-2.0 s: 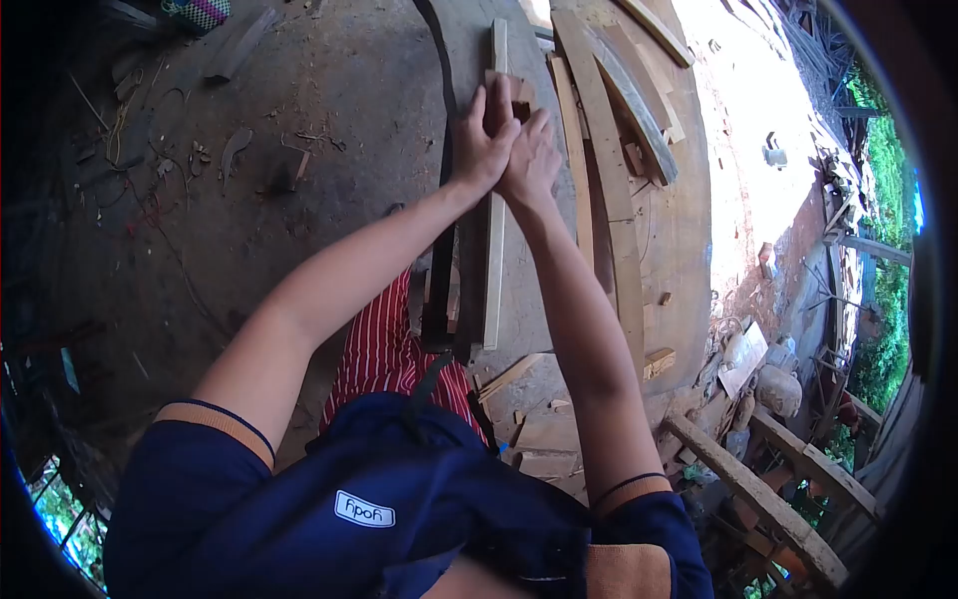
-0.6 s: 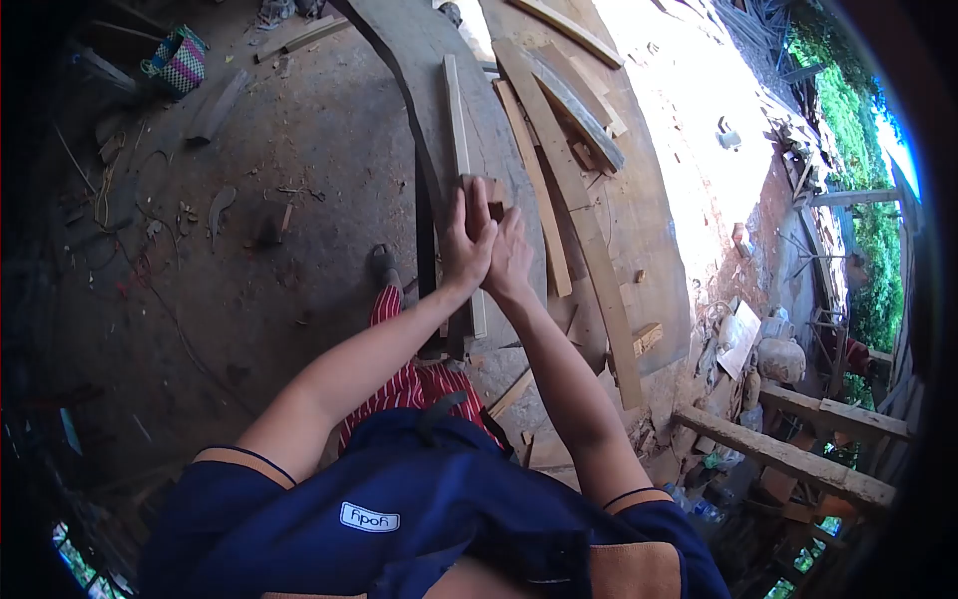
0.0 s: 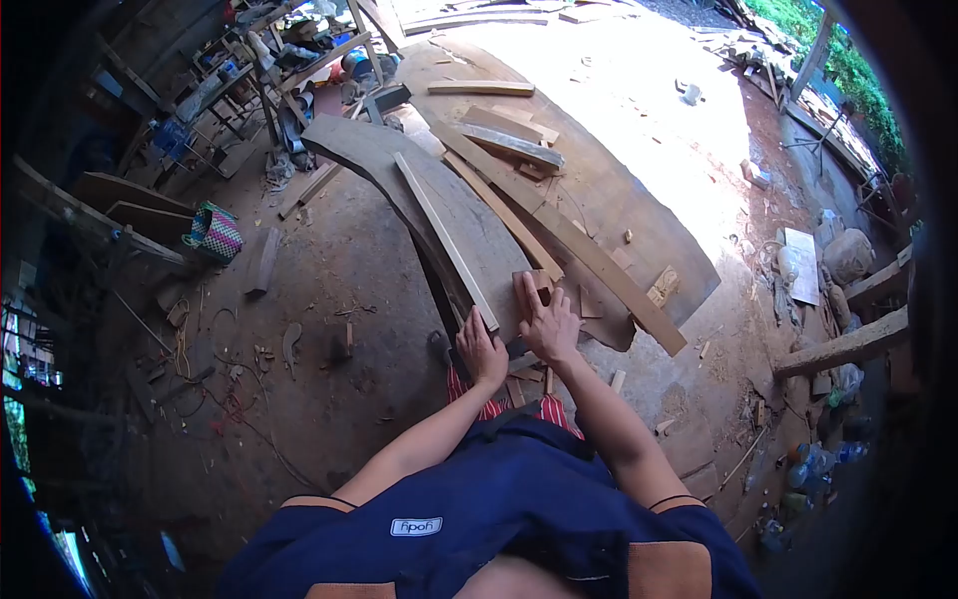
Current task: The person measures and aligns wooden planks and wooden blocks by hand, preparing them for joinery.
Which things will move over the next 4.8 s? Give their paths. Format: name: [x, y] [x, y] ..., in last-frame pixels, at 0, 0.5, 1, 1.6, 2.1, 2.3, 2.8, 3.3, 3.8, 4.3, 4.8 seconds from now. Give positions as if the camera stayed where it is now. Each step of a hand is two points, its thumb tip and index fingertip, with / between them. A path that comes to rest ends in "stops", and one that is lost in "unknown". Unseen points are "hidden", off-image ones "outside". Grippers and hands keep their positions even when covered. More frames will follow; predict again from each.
long pale wooden strip: [446, 240] [434, 232] [421, 225] [433, 229] [438, 231] [444, 230] [452, 220] [448, 223] [450, 221] [441, 219] [433, 203]
small brown wooden block plane: [533, 294] [534, 292] [531, 291] [531, 290] [532, 291] [531, 291] [520, 283] [520, 282] [522, 281] [477, 262] [457, 250]
left hand: [501, 337]/[469, 306] [487, 317]/[456, 292] [468, 284]/[442, 266] [494, 298]/[483, 284] [496, 309]/[461, 286] [498, 317]/[457, 289] [499, 280]/[476, 249] [483, 272]/[450, 254] [475, 279]/[455, 261] [470, 270]/[438, 260] [475, 266]/[438, 258]
right hand: [527, 326]/[529, 274] [528, 324]/[530, 270] [528, 327]/[529, 273] [527, 328]/[529, 274] [529, 327]/[530, 273] [528, 325]/[528, 273] [521, 315]/[520, 263] [522, 317]/[520, 262] [523, 317]/[521, 263] [480, 293]/[475, 246] [461, 275]/[454, 237]

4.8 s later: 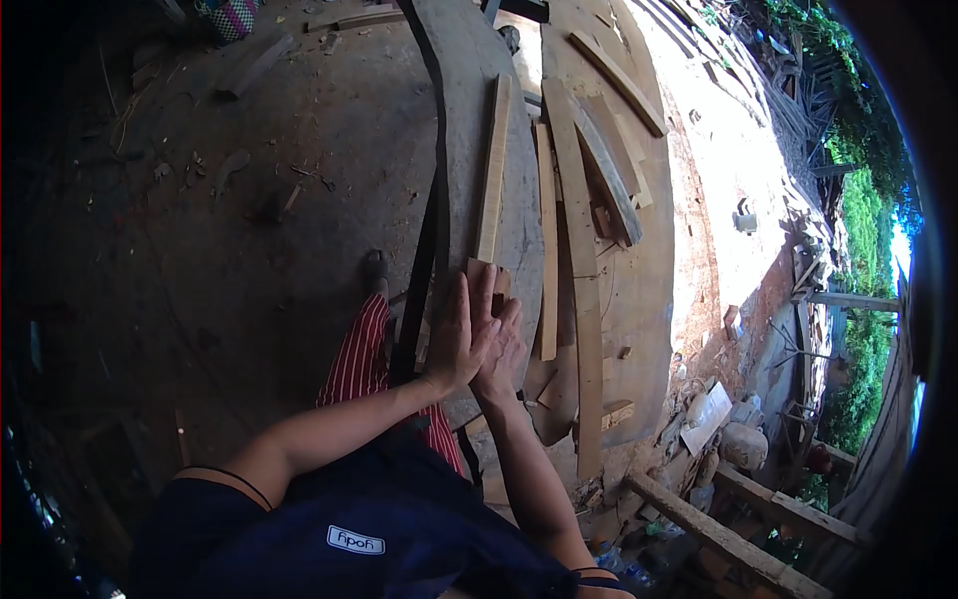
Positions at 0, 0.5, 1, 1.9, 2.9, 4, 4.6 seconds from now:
small brown wooden block plane: [488, 286] [516, 84] [492, 234] [518, 64] [516, 81] [497, 198] [517, 108]
left hand: [494, 322]/[459, 275] [520, 93]/[488, 71] [495, 263]/[466, 223] [526, 69]/[500, 53] [516, 86]/[491, 68] [501, 227]/[470, 190] [522, 118]/[495, 94]
right hand: [472, 316]/[495, 271] [487, 109]/[517, 81] [480, 267]/[500, 224] [497, 93]/[519, 73] [494, 102]/[515, 72] [480, 234]/[501, 186] [488, 144]/[518, 96]

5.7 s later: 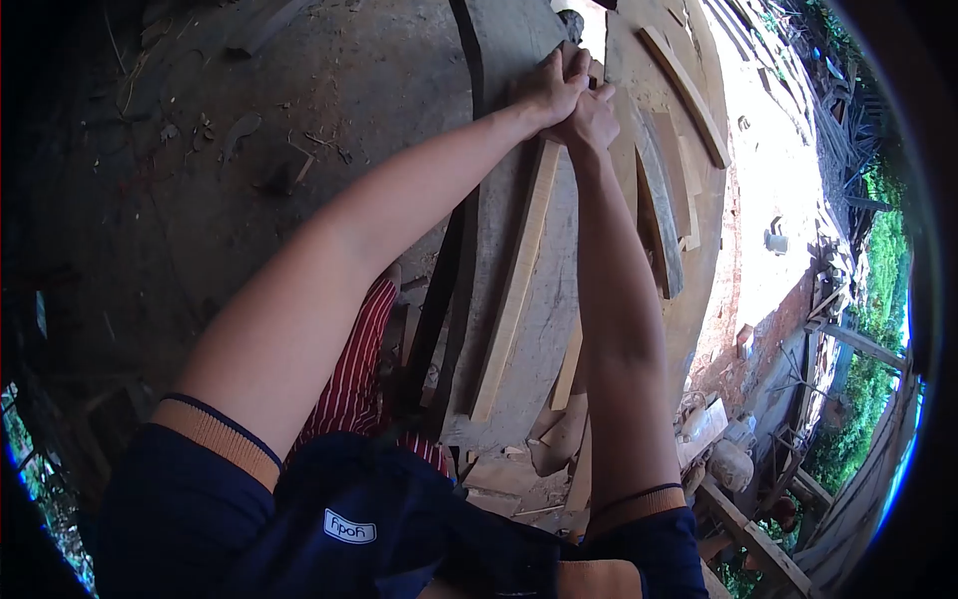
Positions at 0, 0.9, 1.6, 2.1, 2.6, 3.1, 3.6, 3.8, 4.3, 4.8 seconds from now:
small brown wooden block plane: [581, 70] [511, 337] [578, 102] [501, 395] [582, 112] [567, 176] [489, 400] [521, 285] [587, 73] [503, 376]
left hand: [587, 76]/[552, 49] [513, 376]/[482, 325] [577, 112]/[555, 74] unknown
right hand: [538, 102]/[581, 60] [494, 368]/[522, 325] [537, 136]/[577, 87] [484, 417]/[508, 384] [545, 145]/[587, 99] [533, 210]/[570, 157] [472, 422]/[498, 388] [504, 320]/[533, 273] [552, 102]/[583, 76] [486, 403]/[516, 368]

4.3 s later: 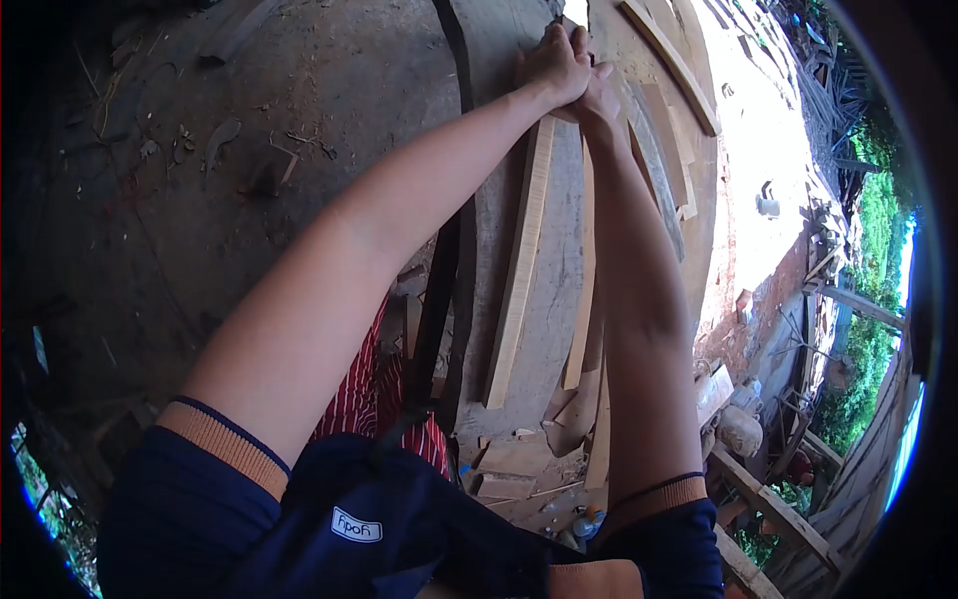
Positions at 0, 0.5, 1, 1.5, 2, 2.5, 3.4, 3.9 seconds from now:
long pale wooden strip: [533, 202] [533, 202] [533, 202] [533, 202] [533, 202] [529, 206] [652, 381] [570, 394]
small brown wooden block plane: [575, 48] [516, 360] [537, 222] [563, 44] [527, 368] [554, 404] stops
left hand: [588, 57]/[556, 34] [513, 389]/[485, 344] [538, 257]/[502, 206] [571, 58]/[532, 31] [526, 395]/[510, 353] [504, 367]/[497, 330] [540, 591]/[561, 566] [531, 553]/[535, 532]
right hand: [541, 79]/[570, 51] [500, 389]/[529, 350] [520, 261]/[543, 207] [527, 90]/[559, 34] [500, 393]/[545, 359] [521, 418]/[575, 395] stops

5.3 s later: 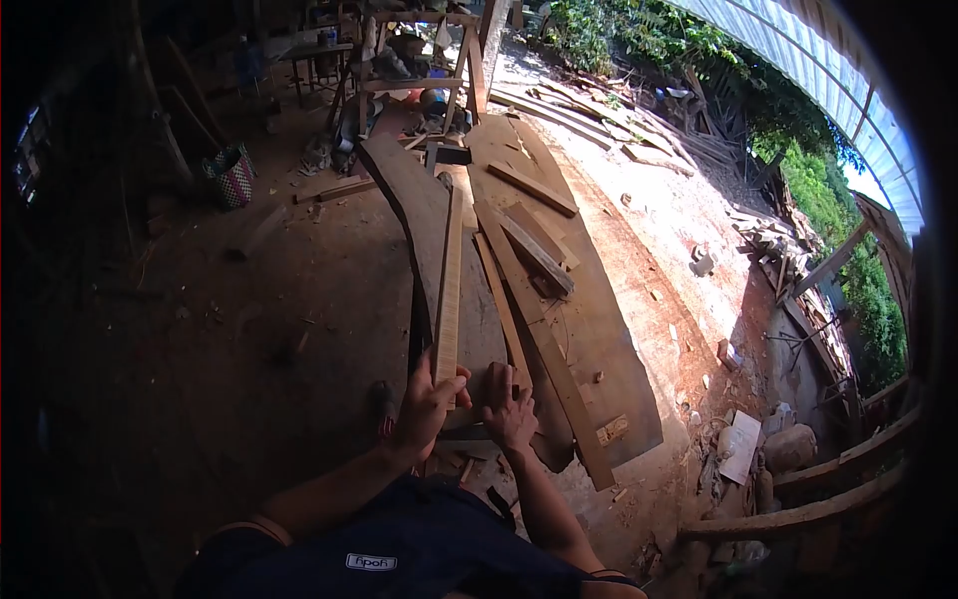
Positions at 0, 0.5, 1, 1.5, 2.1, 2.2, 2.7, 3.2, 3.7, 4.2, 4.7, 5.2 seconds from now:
small brown wooden block plane: [501, 383] [503, 384] [504, 382] [504, 382] [503, 381] [502, 381] [466, 340] [442, 248] [435, 194] [458, 344] [435, 213] [438, 232]
left hand: [462, 374]/[457, 349] [467, 362]/[458, 366] [460, 359]/[436, 339] [463, 356]/[434, 324] [471, 365]/[443, 333] [471, 363]/[440, 332] [476, 366]/[446, 343] [444, 263]/[427, 248] [436, 196]/[422, 188] [469, 380]/[442, 344] [442, 222]/[420, 211] [446, 243]/[423, 231]
right hand: [489, 410]/[513, 366] [488, 412]/[513, 367] [489, 411]/[513, 366] [488, 412]/[514, 366] [488, 410]/[513, 366] [489, 410]/[513, 365] [457, 364]/[466, 324] [438, 269]/[441, 239] [429, 210]/[432, 190] [450, 369]/[455, 331] [426, 239]/[433, 206] [427, 257]/[435, 225]

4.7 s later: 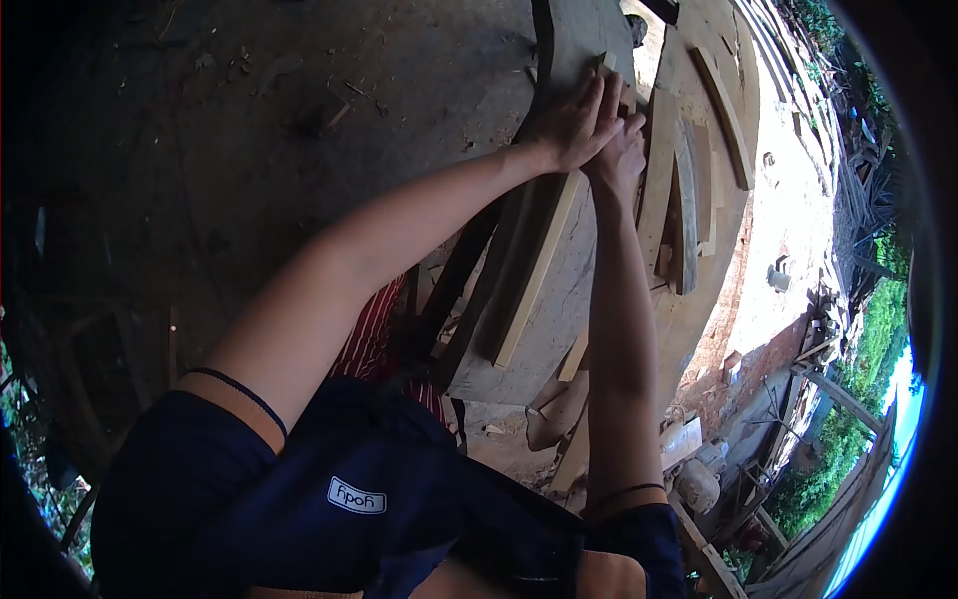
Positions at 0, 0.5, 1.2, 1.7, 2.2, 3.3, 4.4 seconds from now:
small brown wooden block plane: [615, 94] [604, 136] [603, 158] [628, 61] [528, 350] [598, 189] [622, 66]
left hand: [620, 123]/[592, 71] [610, 175]/[580, 113] [600, 205]/[581, 142] [639, 82]/[608, 36] [515, 406]/[507, 344] [590, 228]/[576, 163] [621, 83]/[603, 48]
right hand: [575, 120]/[616, 79] [562, 156]/[605, 117] [566, 186]/[606, 143] [584, 79]/[626, 42] [502, 369]/[530, 339] [562, 205]/[596, 165] [587, 96]/[616, 49]

